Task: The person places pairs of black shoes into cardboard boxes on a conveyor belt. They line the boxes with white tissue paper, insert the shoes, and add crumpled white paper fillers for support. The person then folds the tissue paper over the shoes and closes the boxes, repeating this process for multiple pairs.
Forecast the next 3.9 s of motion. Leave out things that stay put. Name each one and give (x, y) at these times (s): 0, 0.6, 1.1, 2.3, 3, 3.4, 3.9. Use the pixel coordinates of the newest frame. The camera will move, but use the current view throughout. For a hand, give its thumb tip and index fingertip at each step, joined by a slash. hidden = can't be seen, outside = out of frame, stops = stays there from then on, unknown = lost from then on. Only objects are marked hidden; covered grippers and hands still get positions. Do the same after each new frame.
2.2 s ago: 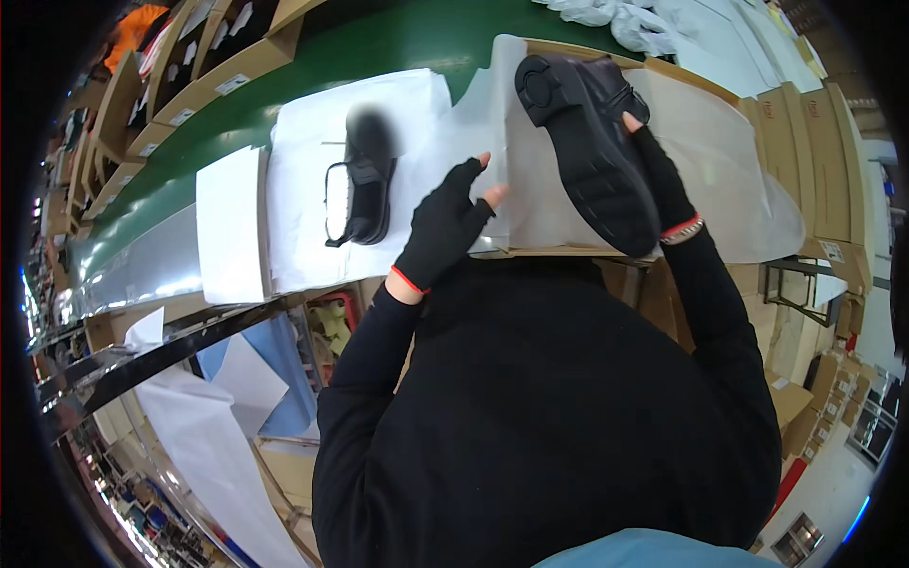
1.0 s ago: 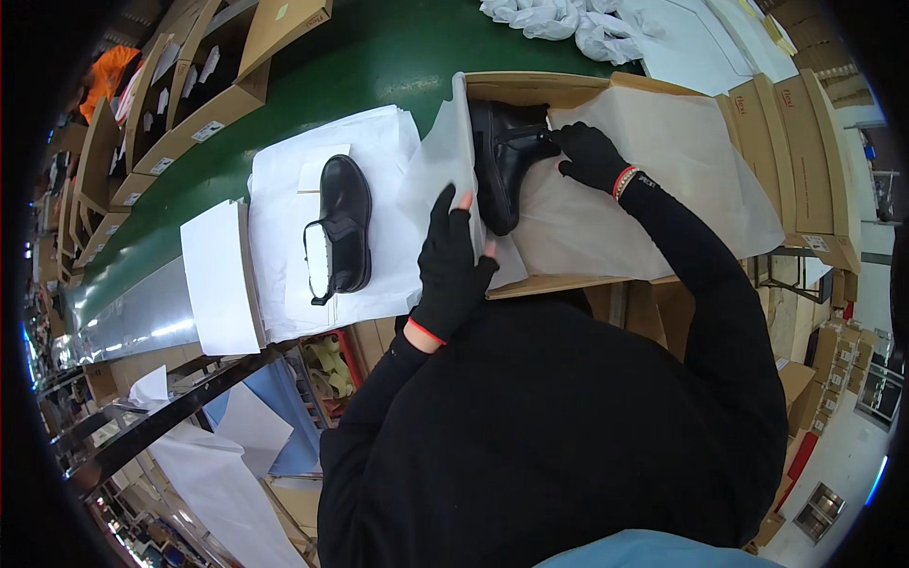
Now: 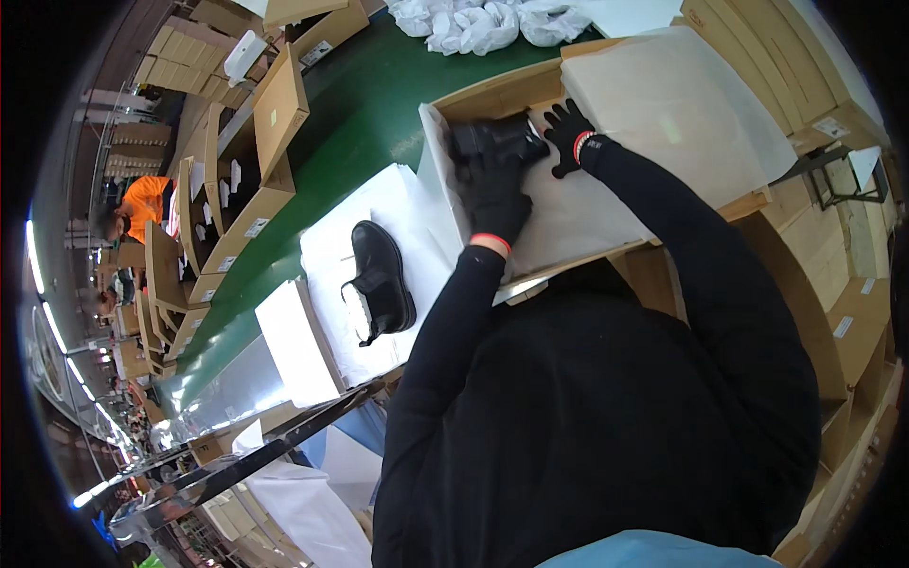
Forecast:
black ankle boot: (494, 149) (493, 171) stops
crumpled white paper filler: hidden hidden (544, 21) (439, 58) (437, 308) (448, 303) (444, 308)
left hand: (526, 197)/(519, 155) (474, 209)/(440, 178) (433, 266)/(416, 245) (444, 243)/(360, 215) (424, 315)/(377, 274) (457, 330)/(432, 310) (395, 307)/(387, 275)
right hand: (556, 176)/(540, 126) (539, 120)/(531, 97) (558, 55)/(544, 43) (475, 70)/(455, 55) (489, 353)/(461, 331) (471, 324)/(447, 279) (459, 341)/(439, 300)

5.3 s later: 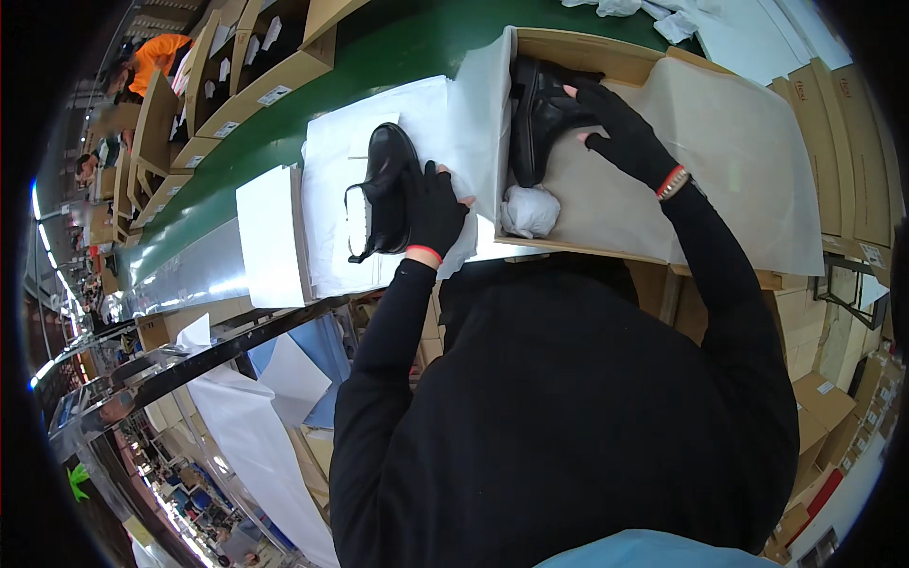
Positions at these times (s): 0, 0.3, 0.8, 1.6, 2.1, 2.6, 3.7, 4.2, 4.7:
cardboard shoe box: (585, 149) (585, 149) (575, 144) (566, 134) stops
translucent tissue paper liner: (618, 192) (629, 176) (631, 161) (596, 131) (583, 110) (561, 139) stops
left hand: (459, 192)/(442, 165) (466, 167)/(455, 158) (444, 164)/(437, 161) (556, 233)/(537, 183) (550, 233)/(537, 209) (311, 226)/(290, 224) (303, 216)/(299, 218) (309, 221)/(298, 212) (299, 220)/(292, 219)
right hand: (586, 135)/(570, 92) (638, 154)/(633, 113) (581, 248)/(567, 230) (592, 86)/(614, 37) (624, 209)/(594, 139) (602, 229)/(587, 139) (597, 201)/(565, 146) (592, 201)/(558, 148) (596, 203)/(564, 153)

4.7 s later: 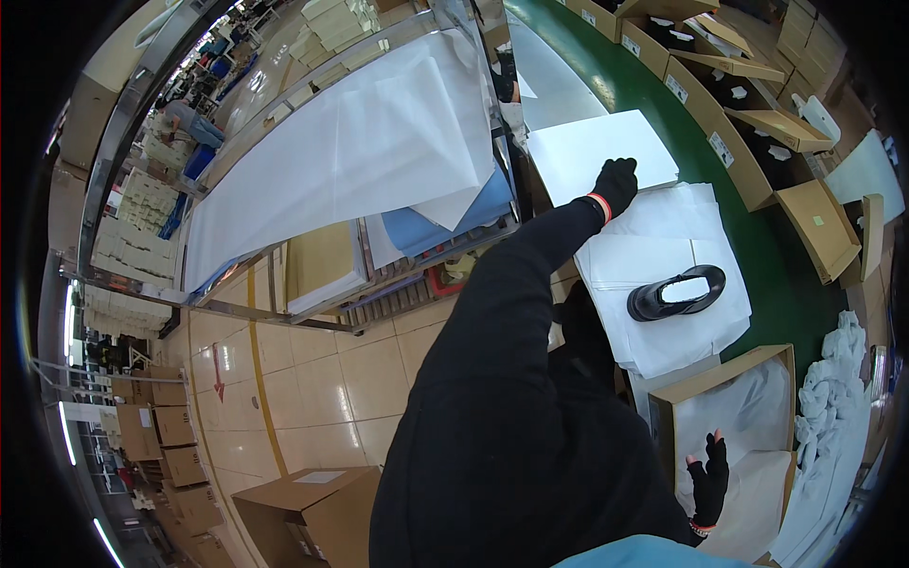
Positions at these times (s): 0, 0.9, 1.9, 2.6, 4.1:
black ankle boot: (677, 294) (677, 294) (677, 294) (689, 296) (723, 454)
white divider sheet: (601, 153) (742, 163) (722, 435) (755, 388) (755, 388)
left hand: (626, 187)/(626, 178) (699, 109)/(710, 106) (718, 408)/(748, 400) (682, 312)/(694, 262) (712, 412)/(743, 398)
right hand: (690, 463)/(720, 430) (705, 482)/(737, 455) (684, 513)/(719, 519) (705, 490)/(726, 496) (749, 504)/(765, 509)

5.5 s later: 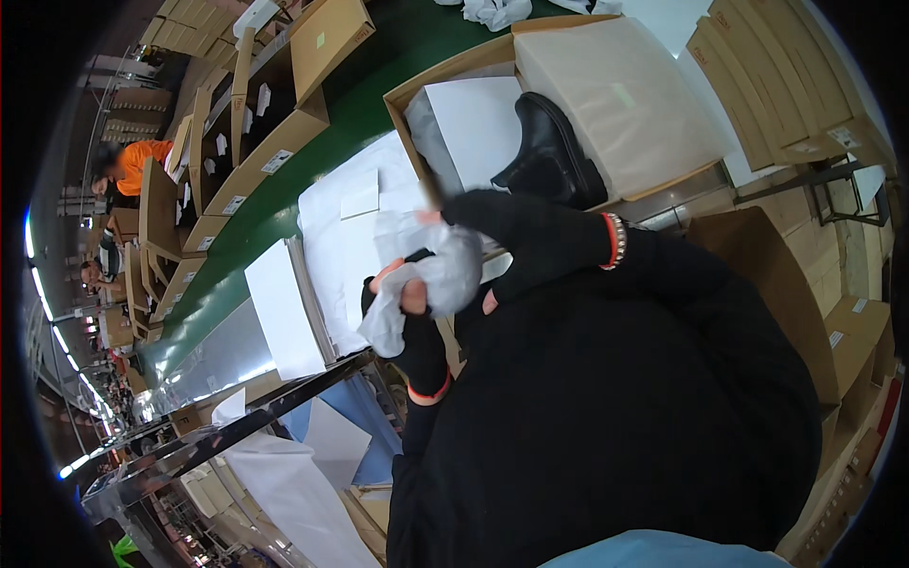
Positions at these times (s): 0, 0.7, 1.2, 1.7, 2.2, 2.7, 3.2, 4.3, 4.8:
cardboard shoe box: (490, 135) (490, 135) (490, 135) (490, 135) (490, 135) (490, 135) (490, 135) (490, 135) (557, 145)
translucent tissue paper liner: (596, 114) (596, 114) (596, 114) (596, 114) (593, 146) (619, 111) (454, 159) (545, 163) (534, 149)
crumpled white paper filler: (426, 273) (467, 268) (458, 260) (517, 151) (509, 73) (504, 75) hidden hidden hidden
left hand: (409, 275)/(400, 263) (454, 288)/(418, 263) (409, 270)/(419, 236) (528, 186)/(500, 124) (518, 91)/(500, 67) (510, 187)/(489, 142) (442, 242)/(356, 214) (514, 252)/(517, 235) (487, 252)/(491, 212)
right hand: (487, 295)/(441, 228) (490, 297)/(465, 195) (493, 299)/(465, 244) (554, 197)/(531, 167) (661, 140)/(678, 123) (731, 56)/(722, 61) (537, 173)/(520, 155) (487, 161)/(474, 128) (683, 96)/(711, 72)

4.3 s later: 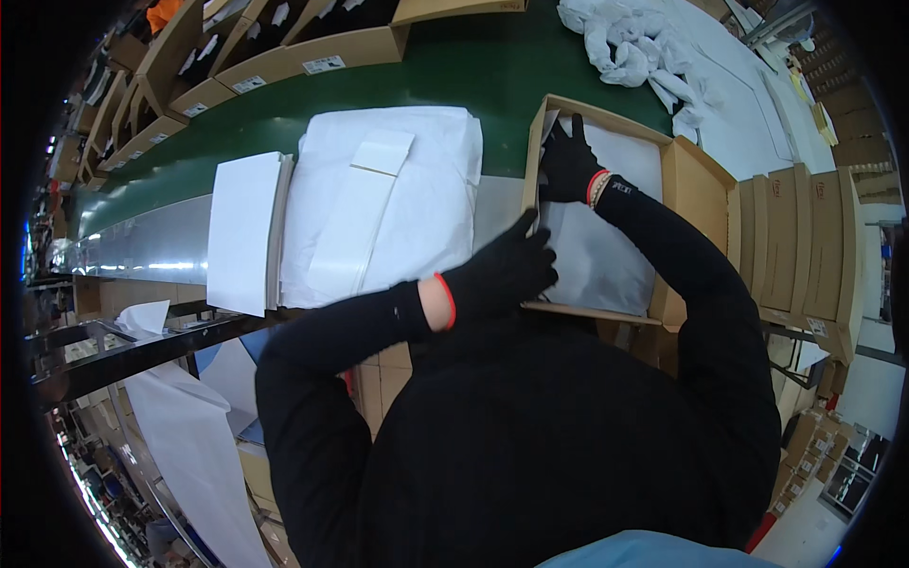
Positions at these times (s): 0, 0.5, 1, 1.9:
cardboard shoe box: (599, 213) (594, 206) (597, 204) (634, 232)
left hand: (533, 289)/(543, 275) (513, 279)/(539, 247) (493, 268)/(493, 231) (529, 260)/(518, 229)
right hand: (533, 188)/(538, 151) (712, 224)/(744, 219) (797, 215)/(811, 189) (684, 303)/(668, 291)

